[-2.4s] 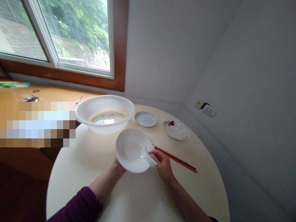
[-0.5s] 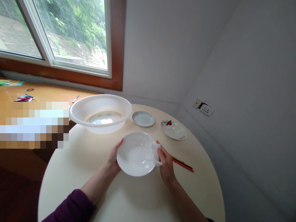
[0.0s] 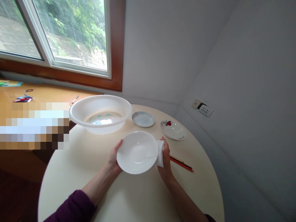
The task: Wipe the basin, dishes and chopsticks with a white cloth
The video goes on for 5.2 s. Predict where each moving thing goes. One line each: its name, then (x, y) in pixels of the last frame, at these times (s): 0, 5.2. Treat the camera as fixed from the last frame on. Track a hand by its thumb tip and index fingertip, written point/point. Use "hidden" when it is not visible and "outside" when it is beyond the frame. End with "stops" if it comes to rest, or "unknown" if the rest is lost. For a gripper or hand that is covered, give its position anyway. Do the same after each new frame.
white ceramic bowl: (137, 152) (128, 161)
left hand: (125, 141)/(131, 140) (122, 138)/(122, 142)

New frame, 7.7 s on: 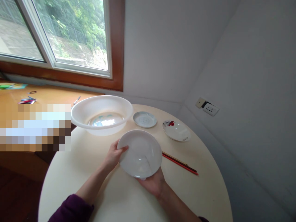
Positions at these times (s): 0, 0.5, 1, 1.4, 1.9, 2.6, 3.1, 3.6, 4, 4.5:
white ceramic bowl: (140, 154) (137, 149) (137, 150) (139, 149) (143, 146) (142, 145) (140, 144) stops
white cloth: (142, 179) (150, 170) (152, 170) (151, 171) (152, 169) (156, 166) (159, 160) (156, 162) stops
left hand: (130, 146)/(129, 142) (128, 145)/(127, 140) (125, 143)/(129, 138) (122, 139)/(127, 132) (128, 152)/(138, 146) (129, 151)/(135, 146) (129, 150)/(134, 145) (129, 150)/(135, 144) (129, 149)/(134, 145) (127, 146)/(133, 144)
right hand: (147, 152)/(139, 152) (159, 146)/(144, 145) (146, 157)/(143, 153) (146, 159)/(144, 154) (148, 157)/(145, 152) (150, 155)/(148, 150) (151, 154)/(151, 151) (150, 153)/(151, 153) (151, 152)/(150, 152) (152, 151)/(153, 156)

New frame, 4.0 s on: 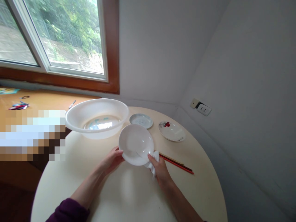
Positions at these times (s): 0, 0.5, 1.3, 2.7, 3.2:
white cloth: (154, 163) (153, 163) (155, 165) (154, 167) (151, 170)
right hand: (147, 153)/(146, 153) (148, 153)/(149, 158) (150, 153)/(153, 157) (151, 153)/(150, 160) (147, 155)/(146, 157)

